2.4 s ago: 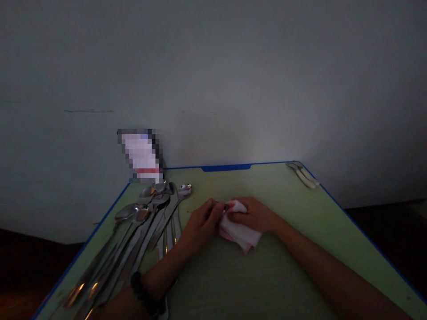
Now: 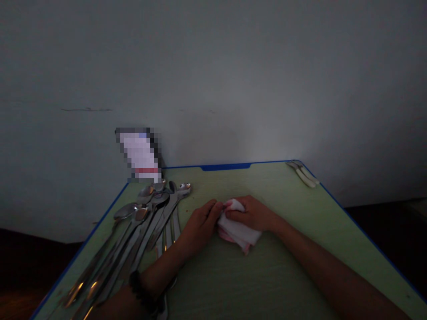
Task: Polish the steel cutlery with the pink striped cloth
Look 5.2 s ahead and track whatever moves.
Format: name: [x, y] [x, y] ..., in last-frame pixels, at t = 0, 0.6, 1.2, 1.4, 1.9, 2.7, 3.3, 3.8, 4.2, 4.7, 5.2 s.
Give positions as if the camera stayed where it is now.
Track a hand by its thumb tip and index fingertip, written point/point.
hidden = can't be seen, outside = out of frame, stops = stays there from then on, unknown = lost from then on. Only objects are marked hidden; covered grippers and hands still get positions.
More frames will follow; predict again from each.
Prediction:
pink and white striped cloth: [239, 228] [239, 228] [239, 227] [239, 228] [239, 227] [251, 225] [248, 230] stops
small white-handled fork: hidden [223, 211] [223, 211] [223, 211] [223, 211] [229, 204] [226, 210] stops
left hand: [222, 206]/[221, 218] [222, 206]/[221, 219] [224, 207]/[222, 218] [225, 208]/[223, 219] [223, 207]/[220, 219] [216, 205]/[219, 190] [217, 204]/[218, 211] [218, 205]/[221, 194] [222, 209]/[223, 195] [220, 210]/[229, 203] [223, 215]/[231, 208]
right hand: [228, 216]/[229, 218] [231, 217]/[231, 218] [229, 217]/[229, 217] [229, 217]/[228, 218] [229, 217]/[228, 217] [243, 212]/[236, 209] [237, 217]/[235, 217] [232, 215]/[235, 220] [233, 218]/[236, 221] [233, 222]/[234, 221] [233, 223]/[233, 222]

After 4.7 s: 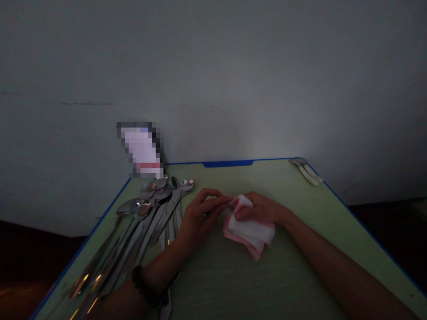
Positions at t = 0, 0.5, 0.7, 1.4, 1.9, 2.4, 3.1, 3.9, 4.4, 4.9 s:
pink and white striped cloth: [248, 228] [250, 228] [250, 229] [251, 227] [252, 231] [248, 230] [247, 224] [241, 226] [238, 220] [240, 218]
small white-handled fork: [230, 205] [231, 205] [232, 205] [233, 204] [231, 209] [225, 208] [222, 201] [218, 200] [212, 192] [210, 193]
left hand: [223, 206]/[232, 199] [226, 211]/[234, 204] [227, 213]/[236, 211] [233, 213]/[237, 198] [234, 217]/[233, 206] [219, 198]/[216, 199] [214, 197]/[220, 196] [221, 201]/[218, 216] unknown
right hand: [236, 218]/[237, 217] [236, 219]/[235, 219] [235, 221]/[235, 219] [238, 219]/[241, 219] [238, 227]/[237, 223] [235, 224]/[232, 220] [238, 211]/[235, 211] [229, 215]/[228, 212] [228, 207]/[226, 206] [232, 200]/[230, 211]

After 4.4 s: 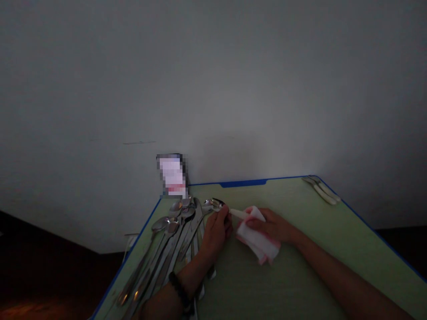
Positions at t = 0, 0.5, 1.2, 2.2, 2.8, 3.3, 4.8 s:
pink and white striped cloth: [258, 236] [259, 235] [261, 194] [262, 205] stops
small white-handled fork: [234, 212] [232, 212] [234, 211] [249, 215] [251, 220] stops
right hand: [248, 224]/[246, 223] [251, 218]/[250, 228] [274, 188]/[257, 186] [268, 197]/[258, 201] [261, 203]/[258, 201] [265, 194]/[258, 197] [262, 202]/[259, 201]

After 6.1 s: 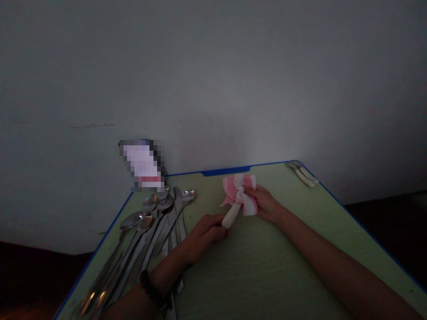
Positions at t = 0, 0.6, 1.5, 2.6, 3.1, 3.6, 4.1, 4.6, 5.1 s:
pink and white striped cloth: [240, 193] [240, 193] [241, 193] [240, 194] [241, 196] [240, 196] [240, 200] [239, 204] [240, 205]
small white-handled fork: [234, 212] [234, 211] [230, 211] [230, 210] [230, 211] [230, 210] [224, 202] stops
left hand: [225, 232]/[226, 239] [228, 230]/[226, 239] [230, 220]/[227, 233] [230, 220]/[235, 225] [231, 222]/[234, 226] [231, 220]/[235, 226] [215, 204]/[213, 201] [215, 203]/[215, 202] [215, 203]/[216, 203]
right hand: [243, 189]/[241, 188] [243, 188]/[241, 188] [248, 183]/[245, 198] [241, 191]/[238, 192] [243, 197]/[241, 195] [244, 188]/[239, 193] [240, 202]/[236, 196] [236, 208]/[232, 203] [239, 202]/[239, 206]

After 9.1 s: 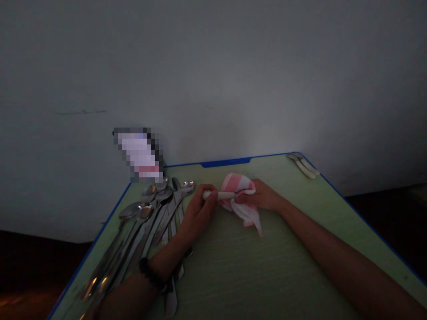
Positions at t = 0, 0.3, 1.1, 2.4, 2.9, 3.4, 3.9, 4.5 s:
right hand: [238, 202]/[236, 200] [240, 201]/[235, 196] [240, 205]/[231, 190] [239, 197]/[239, 198] stops

